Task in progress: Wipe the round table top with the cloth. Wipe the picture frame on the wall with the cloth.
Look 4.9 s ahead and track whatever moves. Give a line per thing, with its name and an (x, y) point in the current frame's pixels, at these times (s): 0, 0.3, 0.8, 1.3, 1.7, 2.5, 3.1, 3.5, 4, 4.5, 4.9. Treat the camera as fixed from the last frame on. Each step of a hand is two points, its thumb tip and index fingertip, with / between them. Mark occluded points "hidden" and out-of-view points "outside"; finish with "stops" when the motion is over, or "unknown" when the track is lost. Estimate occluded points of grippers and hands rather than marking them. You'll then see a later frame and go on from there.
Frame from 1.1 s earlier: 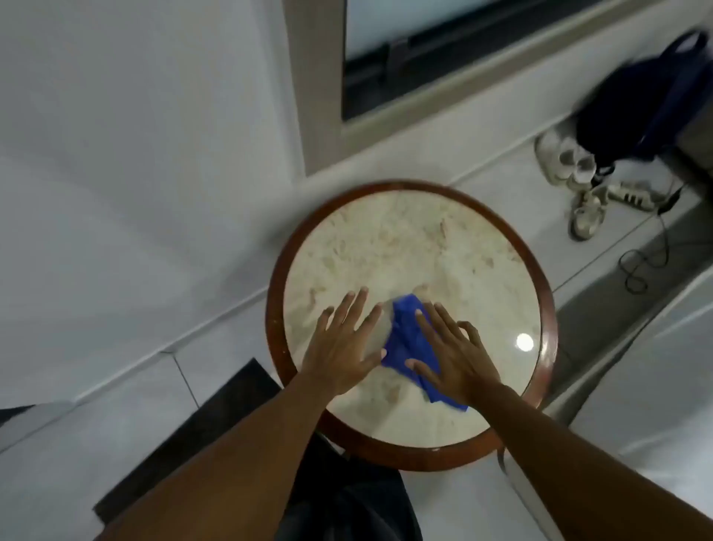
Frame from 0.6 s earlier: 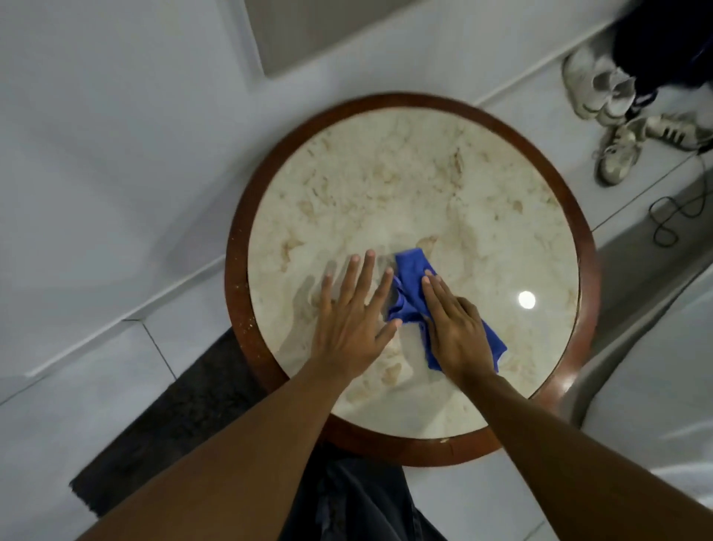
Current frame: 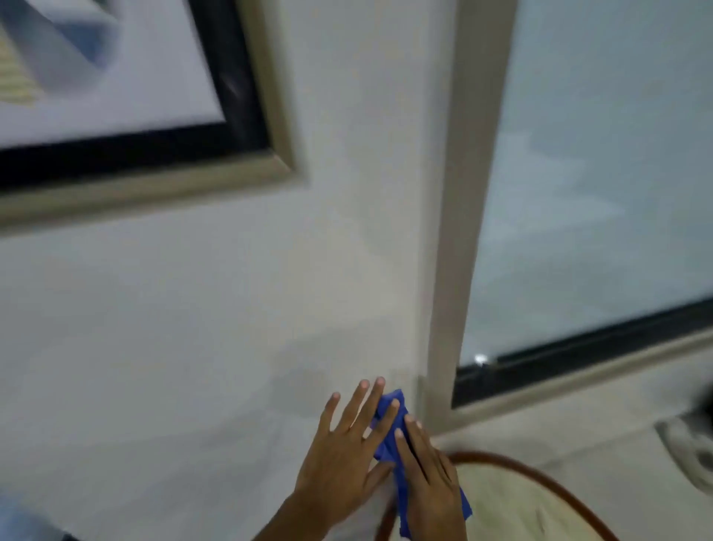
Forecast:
blue cloth: (408, 460) (285, 197) (233, 82) outside (183, 38) outside (196, 27) outside outside outside (235, 65)
left hand: (391, 445)/(385, 385) (260, 196)/(232, 111) (127, 17)/outside (122, 16)/outside (118, 11)/outside (117, 26)/outside (118, 23)/outside (108, 17)/outside (113, 29)/outside (113, 28)/outside (126, 41)/outside
right hand: (380, 476)/(387, 412) (290, 203)/(305, 171) (168, 88)/(222, 18) outside (138, 9)/outside outside outside outside outside outside outside

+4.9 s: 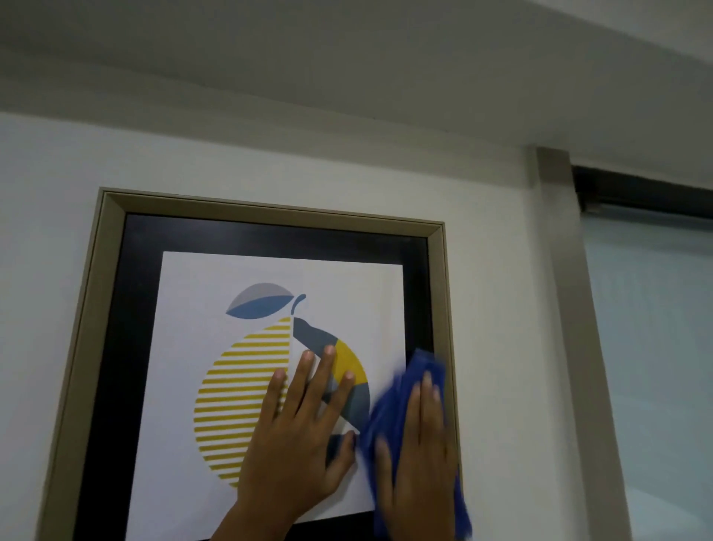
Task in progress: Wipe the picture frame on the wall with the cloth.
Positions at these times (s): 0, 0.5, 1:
blue cloth: (414, 444) (408, 307) (470, 526)
left hand: (351, 433)/(343, 369) (351, 436)/(343, 370) (430, 521)/(411, 441)
right hand: (414, 379)/(425, 377) (378, 292)/(414, 253) outside/(443, 483)

